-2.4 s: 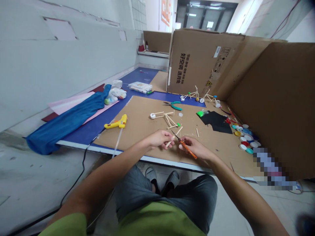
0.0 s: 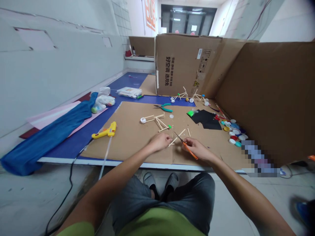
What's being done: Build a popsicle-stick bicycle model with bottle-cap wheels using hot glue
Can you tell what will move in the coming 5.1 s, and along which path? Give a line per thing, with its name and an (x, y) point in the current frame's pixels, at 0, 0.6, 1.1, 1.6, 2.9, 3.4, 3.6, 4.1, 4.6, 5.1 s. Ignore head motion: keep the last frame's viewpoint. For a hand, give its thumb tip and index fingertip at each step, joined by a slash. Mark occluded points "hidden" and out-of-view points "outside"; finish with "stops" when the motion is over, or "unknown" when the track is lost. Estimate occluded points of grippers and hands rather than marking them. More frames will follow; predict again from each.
orange-handled scissors: (186, 145) (181, 145) (187, 141) (180, 140) (174, 143) (176, 133) stops
long wooden stick: (178, 136) (175, 135) (173, 138) (172, 137) (165, 139) stops
short wooden stick: (170, 144) (171, 156) (172, 154) (168, 144) hidden (169, 143) (168, 144) (168, 146) (166, 146) (165, 147)
left hand: (171, 140)/(169, 144) (171, 142)/(171, 141) (171, 154)/(170, 152) (166, 147)/(166, 147) (169, 140)/(166, 144) (170, 141)/(168, 146) stops
right hand: (180, 147)/(183, 147) (177, 146)/(179, 146) (184, 142)/(184, 139) (181, 143)/(180, 138) (174, 142)/(174, 139) (167, 138)/(173, 132) (166, 139)/(172, 133) (165, 140)/(171, 131) stops

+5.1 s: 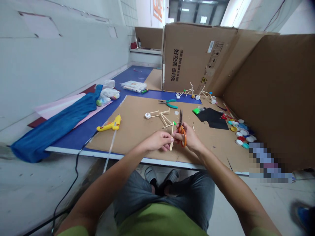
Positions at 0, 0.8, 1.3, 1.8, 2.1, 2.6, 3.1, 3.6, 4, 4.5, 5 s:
orange-handled scissors: (182, 129) (183, 127) (181, 125) (183, 124) (183, 123) (184, 125) (185, 123) (186, 124) (191, 137) (184, 139) (185, 141)
long wooden stick: (172, 136) (172, 135) (171, 133) (172, 132) (172, 132) (173, 131) (174, 130) (174, 130) (173, 128) (174, 129) (175, 130)
short wooden stick: (171, 144) (171, 143) (168, 141) (168, 140) (168, 139) (168, 138) (169, 138) (169, 137) (166, 134) (166, 137) (166, 138)
left hand: (176, 140)/(173, 144) (177, 140)/(173, 144) (175, 137)/(171, 140) (176, 135)/(170, 139) (176, 136)/(170, 139) (176, 136)/(170, 138) (177, 135)/(170, 138) (178, 132)/(174, 135) (176, 130)/(171, 133) (176, 132)/(171, 135) (176, 132)/(172, 136)
right hand: (171, 135)/(178, 128) (173, 129)/(178, 126) (170, 129)/(176, 123) (173, 125)/(178, 122) (172, 128)/(178, 123) (173, 129)/(180, 123) (174, 129)/(181, 123) (175, 127)/(182, 122) (181, 141)/(184, 136) (174, 143)/(177, 140) (175, 143)/(178, 140)

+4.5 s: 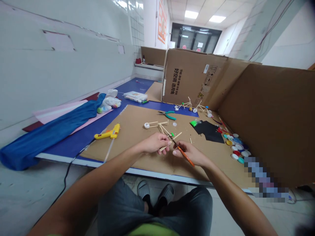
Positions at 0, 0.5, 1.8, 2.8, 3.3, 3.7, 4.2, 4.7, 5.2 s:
orange-handled scissors: (182, 151) (182, 153) (183, 153) (186, 156) (183, 156) (182, 159) (182, 157) (182, 161) (181, 161)
left hand: (174, 144)/(169, 147) (174, 144)/(170, 147) (176, 145)/(172, 148) (173, 145)/(174, 146) (172, 146)/(173, 149) (175, 145)/(173, 151) (169, 146)/(172, 147) (172, 148)/(170, 155) (172, 148)/(172, 154)
right hand: (172, 155)/(175, 151) (173, 155)/(175, 152) (175, 151)/(179, 153) (176, 153)/(180, 154) (174, 154)/(179, 156) (174, 157)/(178, 159) (174, 155)/(178, 157) (175, 159)/(178, 160) (175, 160)/(178, 161)

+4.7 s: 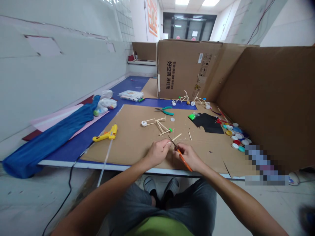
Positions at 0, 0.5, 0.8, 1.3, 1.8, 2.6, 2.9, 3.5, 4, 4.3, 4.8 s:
orange-handled scissors: (181, 155) (180, 155) (179, 155) (180, 155) (179, 157) (179, 157) (179, 158) (178, 160) (180, 161) (181, 165) (199, 139)
long wooden stick: (173, 140) (173, 140) (172, 140) (172, 141) (171, 143) (172, 143) (171, 144) (170, 147) (171, 148) (174, 152) (169, 142)
short wooden stick: (165, 140) (165, 141) (164, 141) (163, 142) (162, 143) hidden hidden (161, 150) (161, 150) (164, 155) (161, 146)
left hand: (170, 143)/(168, 150) (170, 143)/(170, 149) (166, 146)/(169, 147) (169, 144)/(167, 152) (169, 144)/(166, 151) (167, 147)/(167, 153) (169, 146)/(165, 155) (168, 151)/(166, 158) (169, 151)/(166, 160) (171, 157)/(168, 167) (167, 144)/(168, 149)
right hand: (173, 154)/(177, 155) (174, 154)/(177, 156) (173, 154)/(176, 155) (173, 155)/(177, 156) (173, 158)/(177, 159) (173, 157)/(176, 158) (174, 160)/(178, 160) (174, 161)/(178, 162) (174, 162)/(179, 164) (175, 165)/(177, 164) (198, 141)/(200, 139)

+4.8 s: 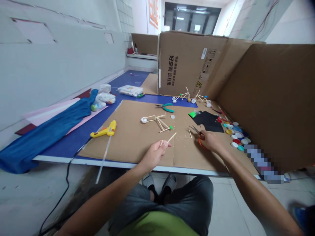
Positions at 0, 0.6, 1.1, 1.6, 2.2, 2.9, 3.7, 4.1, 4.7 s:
long wooden stick: (170, 140) (168, 146) (166, 146) (166, 147) (166, 146) (167, 144) (165, 145) (166, 154) (169, 153)
short wooden stick: (161, 144) (161, 146) (159, 145) (160, 148) (162, 146) (165, 145) (164, 146) (167, 155) (169, 154)
left hand: (168, 142)/(169, 147) (167, 145)/(166, 153) (167, 145)/(165, 153) (167, 146)/(165, 154) (166, 149)/(167, 154) (170, 146)/(169, 150) (165, 141)/(162, 145) (169, 149)/(166, 150) (172, 145)/(170, 147)
right hand: (199, 139)/(200, 137) (170, 149)/(165, 148) (170, 148)/(165, 147) (169, 149)/(167, 149) (175, 145)/(172, 146) (166, 145)/(164, 144) (167, 152)/(169, 151) (166, 164)/(162, 145) (167, 162)/(164, 143)

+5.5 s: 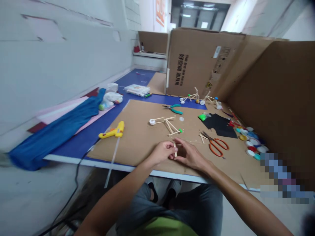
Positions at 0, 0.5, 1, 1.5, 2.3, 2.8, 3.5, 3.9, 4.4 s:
long wooden stick: (175, 150) (149, 154) (149, 156) (149, 156) (149, 156) (149, 156) (149, 156) (149, 156) (100, 141)
short wooden stick: (176, 151) (150, 154) (150, 156) (149, 157) (149, 157) (149, 157) (149, 156) (149, 156) (101, 141)
stick bicycle frame with one white wheel: (167, 123) (167, 123) (168, 123) (168, 122) (150, 119) (148, 119) stops
left hand: (182, 150)/(177, 152) (152, 154)/(150, 157) (151, 157)/(150, 159) (150, 157)/(149, 160) (149, 158)/(147, 161) (149, 158)/(148, 161) (149, 158)/(148, 161) (149, 157)/(148, 161) (105, 145)/(105, 150)
right hand: (176, 160)/(175, 140) (180, 124)/(178, 125) (164, 118)/(163, 116) (164, 118)/(164, 118) (144, 112)/(145, 114) (143, 112)/(143, 114) (142, 113)/(142, 114) (140, 113)/(140, 113) (133, 142)/(133, 144)

